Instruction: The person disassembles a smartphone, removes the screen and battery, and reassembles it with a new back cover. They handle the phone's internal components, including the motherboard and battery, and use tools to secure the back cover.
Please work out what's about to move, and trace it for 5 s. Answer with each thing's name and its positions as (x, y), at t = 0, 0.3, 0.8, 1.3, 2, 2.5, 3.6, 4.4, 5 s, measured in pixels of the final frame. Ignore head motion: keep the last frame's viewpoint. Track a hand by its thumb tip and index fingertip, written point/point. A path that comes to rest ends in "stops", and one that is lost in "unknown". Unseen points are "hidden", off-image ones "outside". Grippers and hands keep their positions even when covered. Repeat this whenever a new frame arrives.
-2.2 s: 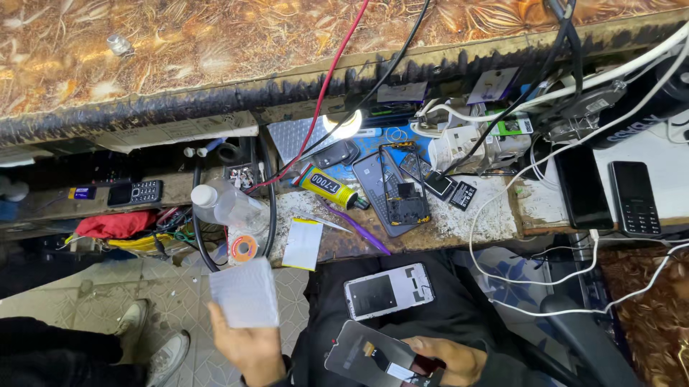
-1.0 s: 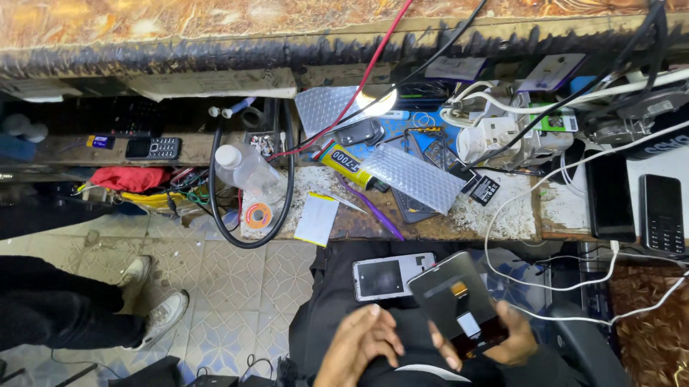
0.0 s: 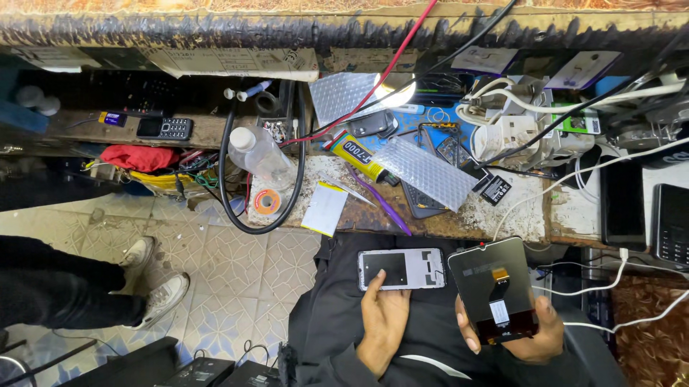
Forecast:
smartphone chassis with motherboard: (402, 269) (391, 273) (362, 274) (309, 249) (363, 268) (352, 266) (339, 264) (345, 264) (345, 265)
phone screen with orange flex cable: (493, 291) (499, 291) (490, 287) (487, 270) (458, 229) (464, 220) (467, 226) (453, 228) (444, 236)
left hand: (385, 271)/(388, 255) (371, 278)/(369, 258) (295, 281)/(343, 243) (262, 254)/(314, 208) (311, 256)/(379, 227) (303, 260)/(360, 222) (293, 272)/(340, 221) (306, 283)/(339, 225) (308, 284)/(336, 224)
right hand: (541, 297)/(467, 283) (547, 299)/(473, 286) (536, 297)/(459, 269) (537, 286)/(453, 255) (482, 270)/(447, 226) (471, 264)/(469, 222) (467, 275)/(477, 227) (456, 278)/(467, 228) (448, 284)/(462, 232)

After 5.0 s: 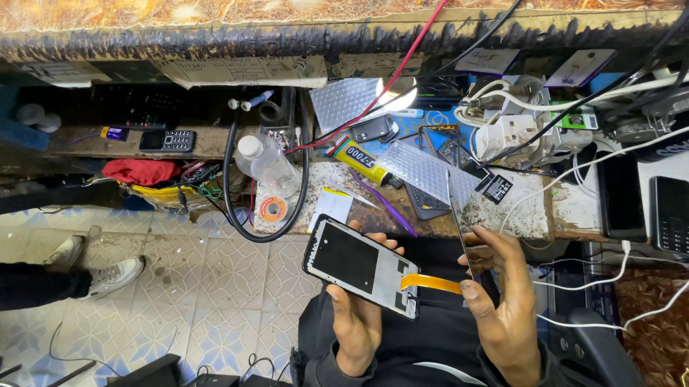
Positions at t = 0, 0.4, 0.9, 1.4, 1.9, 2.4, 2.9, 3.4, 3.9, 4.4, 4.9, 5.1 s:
smartphone chassis with motherboard: (362, 268) (363, 268) (370, 267) (383, 268) (386, 267) (389, 266) (388, 266) (387, 265) (384, 263) (380, 260) (361, 258) (356, 257)
phone screen with orange flex cable: (461, 234) (455, 235) (450, 234) (440, 235) (441, 238) (423, 243) (412, 247) (408, 246) (405, 246) (403, 249) (400, 260) (392, 262)
left hand: (331, 287)/(353, 228) (332, 290)/(352, 228) (345, 293)/(355, 228) (365, 297)/(367, 229) (381, 299)/(364, 230) (383, 296)/(357, 224) (386, 297)/(358, 225) (385, 298)/(360, 226) (385, 297)/(356, 228) (383, 295)/(357, 225) (378, 297)/(359, 226) (376, 298)/(357, 227)
right hand: (468, 281)/(477, 230) (465, 285)/(473, 232) (460, 282)/(466, 232) (452, 285)/(461, 231) (449, 290)/(460, 227) (436, 289)/(453, 226) (427, 292)/(446, 231) (423, 294)/(440, 232) (417, 295)/(436, 232) (414, 297)/(431, 233) (409, 303)/(424, 237) (408, 306)/(422, 240)

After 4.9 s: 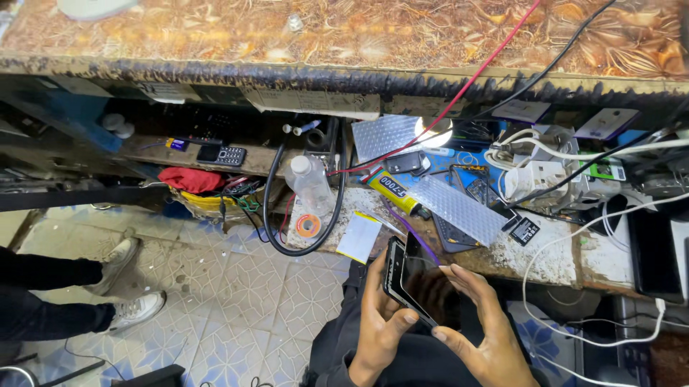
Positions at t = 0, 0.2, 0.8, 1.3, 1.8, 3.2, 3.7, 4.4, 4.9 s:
smartphone chassis with motherboard: (396, 276) (391, 275) (384, 277) hidden hidden hidden (367, 294) (334, 309) (338, 310)
phone screen with orange flex cable: (431, 286) (424, 285) (420, 289) (417, 292) (417, 291) (393, 292) (379, 289) hidden hidden
left hand: (412, 313)/(394, 249) (410, 313)/(392, 250) (410, 317)/(399, 250) (395, 309)/(414, 264) (398, 293)/(418, 263) (355, 279)/(372, 257) (364, 276)/(352, 254) (282, 301)/(320, 262) (283, 297)/(316, 253)
right hand: (437, 328)/(455, 267) (435, 331)/(453, 270) (431, 334)/(450, 272) (420, 335)/(445, 281) (410, 321)/(437, 283) unknown

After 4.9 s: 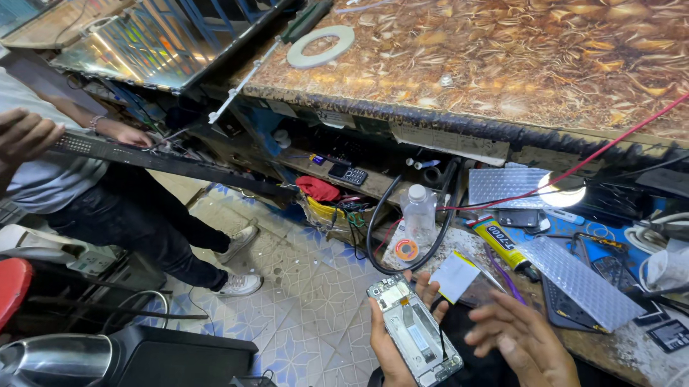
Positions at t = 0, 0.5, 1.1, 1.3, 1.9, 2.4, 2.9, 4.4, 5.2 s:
smartphone chassis with motherboard: (415, 330) (455, 338) (465, 328) (467, 326) (474, 323) (468, 322) (459, 321) (459, 327) (462, 325)
left hand: (370, 300)/(407, 272) (416, 297)/(463, 278) (436, 281)/(485, 272) (454, 292)/(493, 280) (476, 314)/(505, 319) (467, 309)/(492, 312) (460, 306)/(475, 305) (456, 310)/(479, 312) (468, 313)/(483, 310)
right hand: (504, 342)/(496, 294) outside (505, 384)/(498, 367) (506, 381)/(500, 364) (497, 376)/(489, 363) (491, 372)/(485, 368) (484, 378)/(480, 365) (484, 383)/(487, 372) (495, 377)/(486, 374)

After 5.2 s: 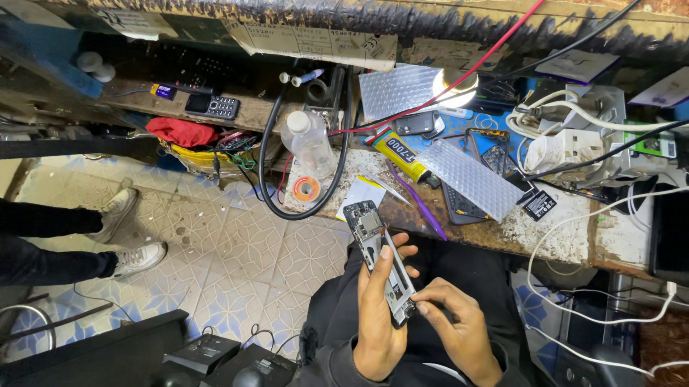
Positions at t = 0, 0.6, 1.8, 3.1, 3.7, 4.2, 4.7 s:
smartphone chassis with motherboard: (382, 262) (377, 263) (378, 265) (415, 289) (415, 292) (408, 285) (405, 280)
left hand: (386, 251)/(400, 240) (376, 250)/(391, 239) (383, 261)/(394, 242) (422, 285)/(428, 269) (423, 288)/(428, 262) (409, 276)/(404, 250) (407, 273)/(406, 250)
right hand: (420, 304)/(411, 301) (417, 307)/(411, 298) (416, 325)/(409, 303) (435, 275)/(422, 251) (432, 275)/(417, 254) (429, 275)/(419, 261) (431, 278)/(427, 273)

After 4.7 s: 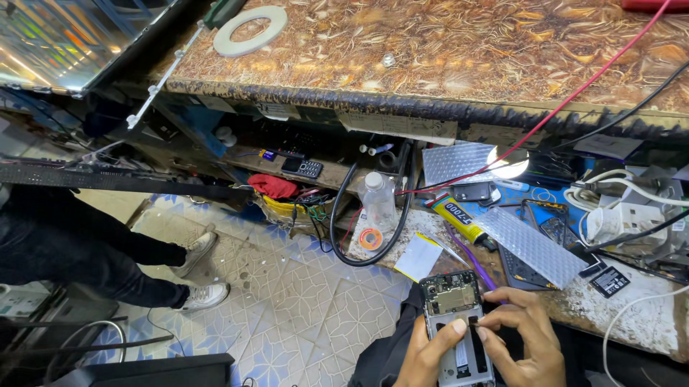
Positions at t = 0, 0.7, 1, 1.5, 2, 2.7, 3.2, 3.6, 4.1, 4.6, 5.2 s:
smartphone chassis with motherboard: (458, 328) (457, 330) (462, 331) (463, 333) (470, 331) (474, 338) (474, 339) (472, 336) stops
left hand: (460, 320)/(459, 303) (452, 320)/(456, 305) (464, 329)/(468, 307) (467, 336)/(471, 314) (479, 340)/(490, 331) (481, 347)/(489, 345) (485, 348)/(489, 345) (484, 345)/(497, 335) (478, 342)/(484, 307) (487, 347)/(485, 300) (486, 349)/(485, 301)
right hand: (483, 327)/(480, 323) (484, 327)/(481, 324) (479, 324)/(478, 321) (485, 330)/(481, 323) (486, 337)/(495, 332) (492, 343)/(475, 308) (491, 344)/(474, 308) (492, 341)/(507, 305) (487, 342)/(488, 338) (486, 342)/(494, 342) (485, 339)/(490, 336)

